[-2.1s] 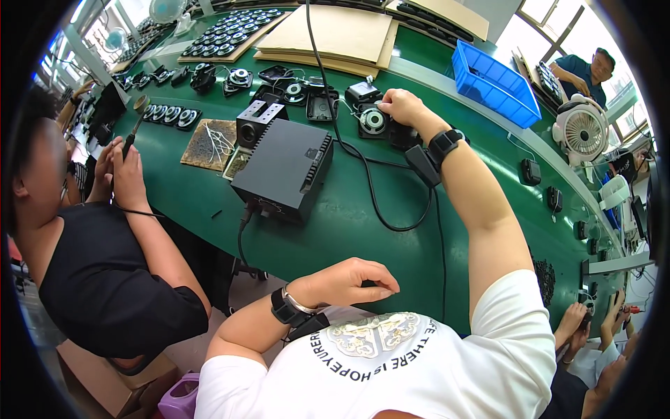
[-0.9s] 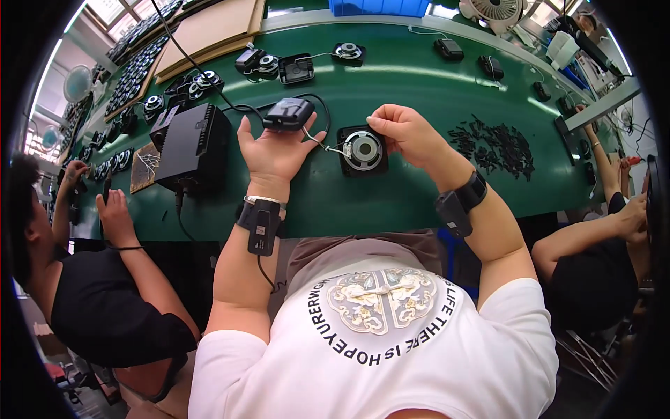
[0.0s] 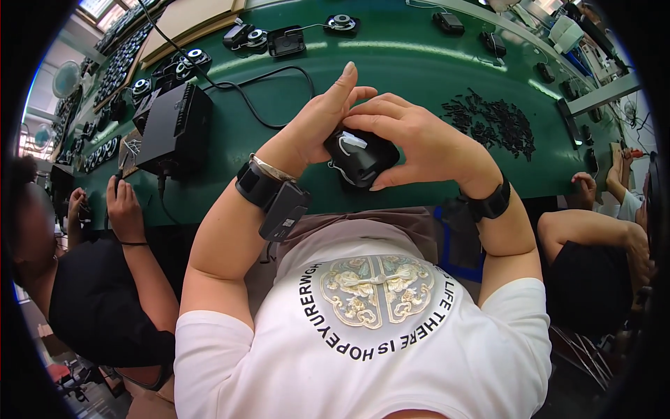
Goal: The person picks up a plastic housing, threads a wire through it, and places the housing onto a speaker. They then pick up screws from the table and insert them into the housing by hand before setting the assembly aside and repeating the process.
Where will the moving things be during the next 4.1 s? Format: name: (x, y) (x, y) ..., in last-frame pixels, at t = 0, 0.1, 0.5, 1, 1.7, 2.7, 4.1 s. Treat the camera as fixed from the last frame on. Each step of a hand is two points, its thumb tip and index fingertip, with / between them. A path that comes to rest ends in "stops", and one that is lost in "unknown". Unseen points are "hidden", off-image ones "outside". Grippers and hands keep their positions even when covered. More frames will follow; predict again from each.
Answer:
black plastic housing with wire: (362, 155) (364, 157) (373, 136) (369, 158) (381, 165) (392, 169) (368, 168)
left hand: (352, 64)/(387, 100) (352, 63)/(384, 100) (354, 94)/(364, 94) (346, 111)/(348, 93) (373, 190)/(384, 121) (370, 186)/(389, 114) (364, 191)/(376, 159)
right hand: (378, 183)/(347, 122) (376, 188)/(345, 124) (374, 177)/(361, 108) (364, 189)/(362, 133) (381, 190)/(381, 136) (399, 189)/(391, 143) (391, 141)/(394, 130)

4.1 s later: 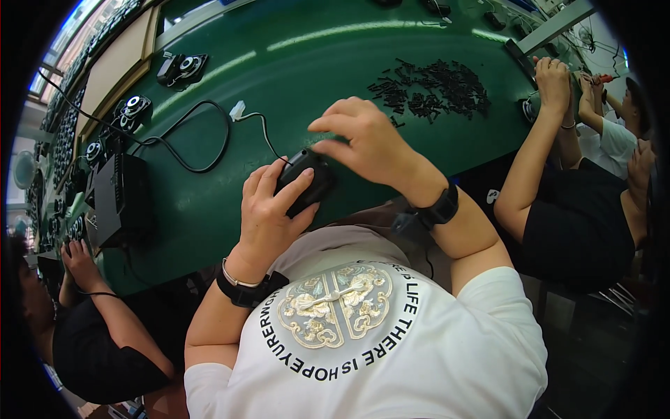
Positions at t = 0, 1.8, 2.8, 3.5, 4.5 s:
right hand: (317, 149)/(317, 136) (376, 127)/(377, 122) (347, 184)/(343, 177) (371, 118)/(374, 114) (318, 206)/(316, 199)

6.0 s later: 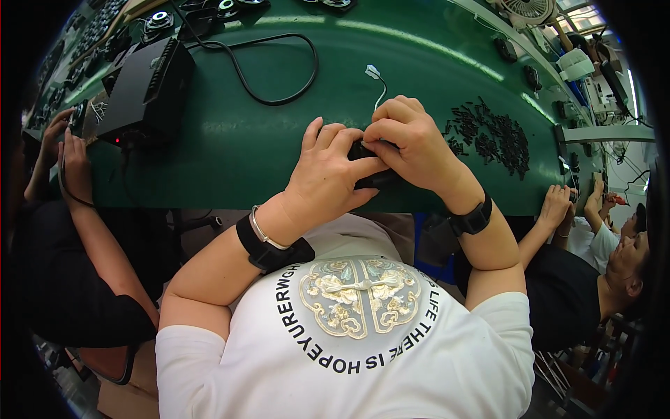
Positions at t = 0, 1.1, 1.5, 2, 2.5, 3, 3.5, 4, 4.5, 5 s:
black plastic housing with wire: (372, 163) (439, 28) (444, 34) (459, 34) stops
black plastic housing with wire: hidden (201, 19) (201, 19) (201, 19) (201, 12) outside (278, 101) (321, 149) (377, 130) (378, 146)
speaker on black square base: outside outside outside outside outside (305, 5) (345, 139) (349, 149) (353, 159) hidden
left hand: (365, 189)/(383, 167) (433, 42)/(439, 25) (442, 45)/(446, 32) outside (224, 36)/(220, 32) (251, 36)/(249, 16) (298, 93)/(322, 53) (380, 75)/(377, 46) (343, 123)/(345, 123) (352, 127)/(354, 118)
right hand: (372, 142)/(373, 137) (465, 179)/(467, 173) (465, 183)/(465, 176) (427, 69)/(425, 42) (274, 16)/outside (305, 50)/(302, 3) (331, 175)/(344, 108) (318, 145)/(324, 104) (403, 119)/(389, 95) (359, 163)/(379, 98)

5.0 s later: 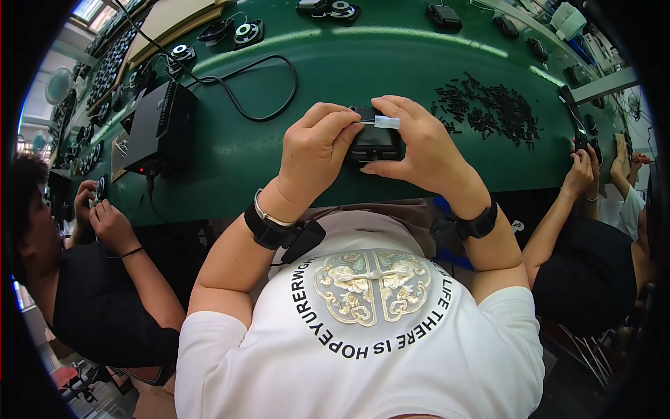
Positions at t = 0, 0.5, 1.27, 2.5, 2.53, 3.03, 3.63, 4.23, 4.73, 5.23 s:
black plastic housing with wire: (374, 136) (365, 139) (364, 141) (359, 139) (359, 139) (369, 151) stops
left hand: (358, 126)/(358, 118) (359, 119)/(358, 114) (359, 126)/(354, 121) (348, 168)/(353, 119) (348, 170)/(353, 124) (359, 178)/(370, 141) (357, 179)/(379, 146) (361, 179)/(383, 147) stops
right hand: (372, 160)/(377, 95) (372, 165)/(371, 109) (370, 166)/(373, 114) (363, 169)/(368, 118) (360, 168)/(367, 117) (409, 168)/(412, 130) (412, 132)/(411, 128) (396, 122)/(392, 117) (433, 121)/(434, 113) (395, 170)/(398, 162)

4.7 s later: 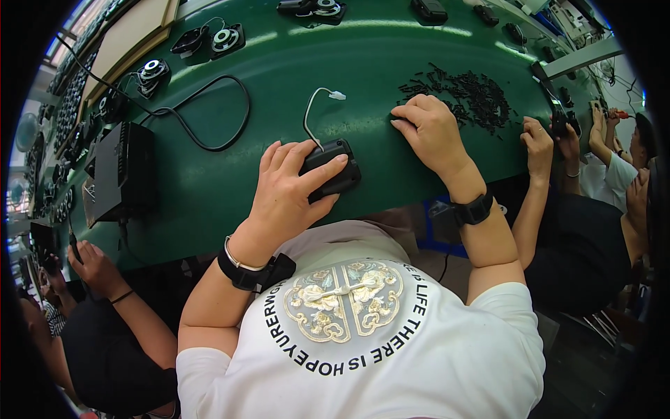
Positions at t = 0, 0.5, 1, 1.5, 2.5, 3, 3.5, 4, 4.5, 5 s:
right hand: (398, 121)/(398, 112) (361, 181)/(363, 174) (413, 140)/(414, 130) (336, 194)/(335, 189) (405, 115)/(410, 110) (421, 122)/(421, 112) (415, 122)/(415, 114) (406, 118)/(402, 110) (321, 148)/(317, 140) (330, 156)/(322, 144)

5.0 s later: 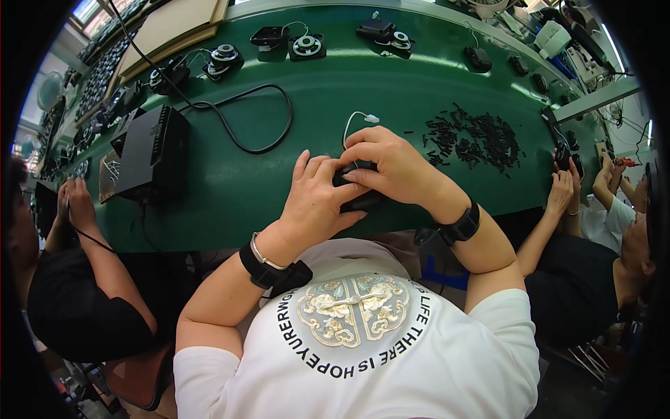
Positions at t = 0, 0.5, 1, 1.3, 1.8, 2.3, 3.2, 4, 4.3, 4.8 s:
black plastic housing with wire: (359, 185) (435, 50) (447, 53) (450, 53) (463, 50) stops
black plastic housing with wire: (269, 38) (269, 38) (269, 38) (269, 38) (269, 38) (269, 38) (269, 38) (294, 38) (283, 45) (311, 167)
speaker on black square base: (307, 46) (307, 46) (307, 46) (307, 46) (307, 46) (307, 46) (307, 46) (323, 45) (332, 56) (355, 176)
left hand: (352, 214)/(364, 187) (423, 73)/(433, 48) (441, 69)/(446, 52) (436, 65)/(444, 51) (414, 42)/(430, 43) (437, 63)/(449, 53) (412, 54)/(426, 47) (279, 42)/(284, 34) (279, 52)/(278, 44) (307, 120)/(320, 122)
right hand: (356, 175)/(350, 163) (452, 180)/(456, 177) (452, 187)/(457, 183) (452, 187)/(458, 183) (460, 192)/(465, 188) (463, 195)/(466, 191) (461, 186)/(463, 185) (313, 63)/(341, 41) (329, 82)/(345, 44) (361, 196)/(356, 136)

